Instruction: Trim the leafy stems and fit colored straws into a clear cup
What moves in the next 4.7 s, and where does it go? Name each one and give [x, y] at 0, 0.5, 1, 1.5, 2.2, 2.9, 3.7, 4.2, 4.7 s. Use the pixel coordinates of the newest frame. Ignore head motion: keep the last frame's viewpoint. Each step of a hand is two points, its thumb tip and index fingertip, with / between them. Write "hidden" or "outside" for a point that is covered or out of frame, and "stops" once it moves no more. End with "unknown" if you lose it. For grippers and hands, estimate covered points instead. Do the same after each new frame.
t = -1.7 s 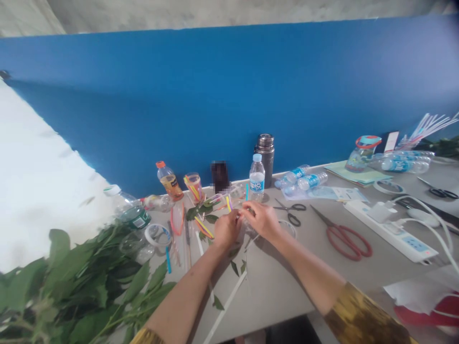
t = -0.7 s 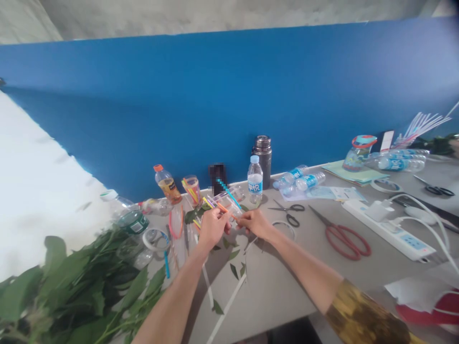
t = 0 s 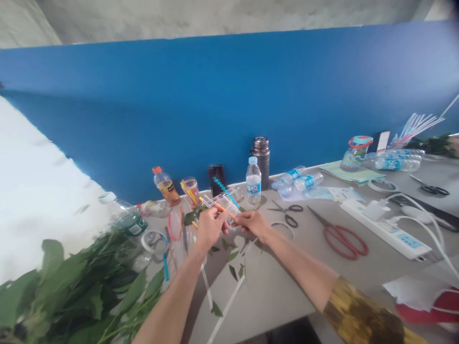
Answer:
clear cup with blue, orange and yellow straws: [226, 206] [228, 210] [232, 213] stops
short yellow straw piece: hidden hidden hidden hidden hidden [201, 232] [188, 216] [200, 204] [241, 213]
left hand: [228, 210]/[226, 221] [231, 223]/[230, 230] [229, 226]/[231, 215] [220, 221]/[217, 228] [209, 216]/[213, 214] [204, 233]/[200, 232] [190, 226]/[196, 221] [206, 214]/[206, 216] [242, 227]/[239, 237]
right hand: [233, 220]/[232, 223] [248, 212]/[246, 216] [252, 210]/[249, 214] [250, 215]/[238, 204] [247, 216]/[238, 215] [244, 213]/[239, 215] [246, 211]/[242, 214] [247, 208]/[245, 213] [240, 215]/[242, 216]

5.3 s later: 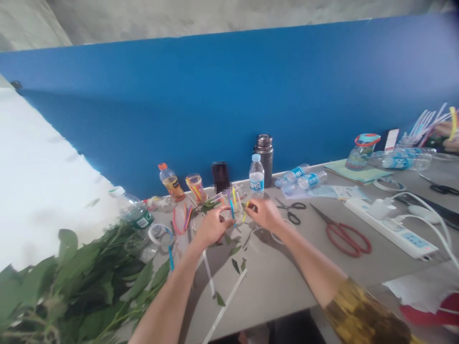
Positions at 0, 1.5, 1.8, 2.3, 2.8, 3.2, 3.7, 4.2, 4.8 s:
left hand: [234, 220]/[233, 210] [237, 219]/[239, 215] [235, 216]/[233, 206] [235, 226]/[236, 229] [235, 223]/[236, 228] [235, 224]/[235, 227] [236, 222]/[235, 227] [235, 224]/[235, 227] [236, 225]/[232, 232]
right hand: [246, 208]/[249, 212] [242, 216]/[242, 214] [240, 217]/[240, 209] [241, 219]/[242, 211] [240, 219]/[240, 211] stops

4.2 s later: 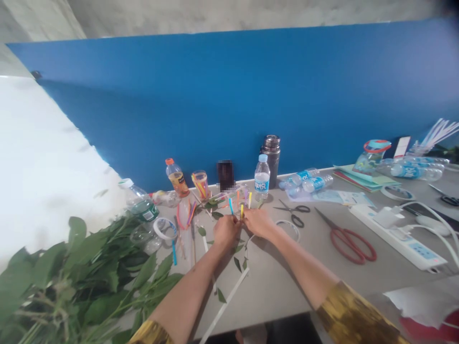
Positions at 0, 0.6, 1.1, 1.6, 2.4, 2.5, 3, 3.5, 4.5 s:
clear cup with straw lattice and leaf: [224, 200] [224, 200] [224, 200] [224, 200] [233, 192] [235, 189] [244, 166] [234, 149] [196, 174]
left hand: [238, 222]/[238, 225] [239, 223]/[235, 230] [217, 199]/[219, 201] [223, 191]/[225, 184] [226, 196]/[229, 202] [226, 189]/[229, 194] [240, 166]/[240, 171] [227, 144]/[225, 151] [189, 173]/[191, 176]
right hand: [244, 218]/[243, 217] [243, 218]/[243, 213] [256, 203]/[252, 201] [264, 198]/[260, 197] [261, 200]/[258, 199] [261, 201]/[257, 199] [262, 200]/[258, 199] [261, 201]/[257, 202] [258, 206]/[255, 207]

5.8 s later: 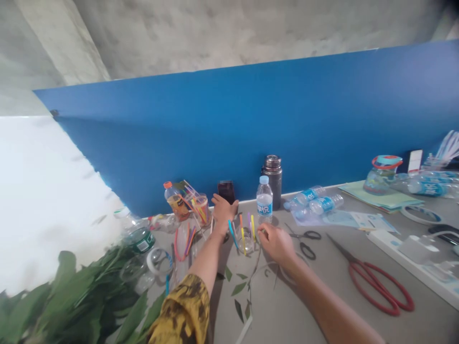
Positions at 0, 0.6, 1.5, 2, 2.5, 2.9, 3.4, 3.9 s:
left hand: [236, 200]/[216, 194] [234, 195]/[220, 194] [234, 195]/[218, 192] [225, 203]/[219, 194] [227, 215]/[228, 214] [202, 217]/[205, 220] [186, 198]/[190, 196] [192, 196]/[197, 196]

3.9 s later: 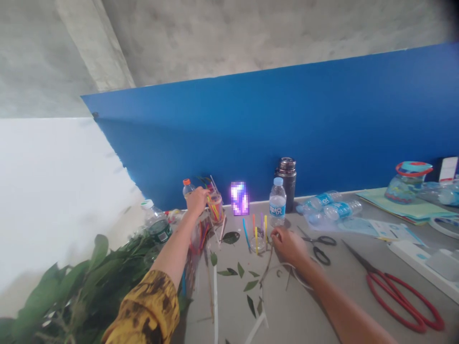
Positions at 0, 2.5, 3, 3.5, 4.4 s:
clear cup with straw lattice and leaf: [212, 193] [214, 200] [210, 199] [206, 198] [204, 200]
clear cup with yellow, orange and purple straws: [216, 208] [216, 222] [212, 222] [210, 222] [215, 220]
right hand: [275, 236]/[273, 239] [218, 219]/[217, 217] [215, 218]/[214, 212] [214, 217]/[214, 210] [273, 211]/[269, 213]

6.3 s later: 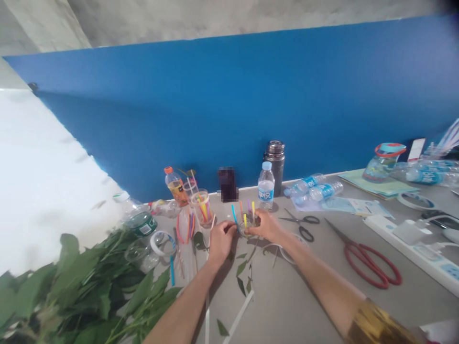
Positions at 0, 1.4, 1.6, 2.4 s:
left hand: [235, 227]/[238, 228] [229, 200]/[228, 191] [232, 193]/[220, 182] [234, 185]/[216, 180]
right hand: [245, 230]/[248, 221] [269, 222]/[256, 214] [271, 220]/[260, 215] [271, 220]/[262, 218]

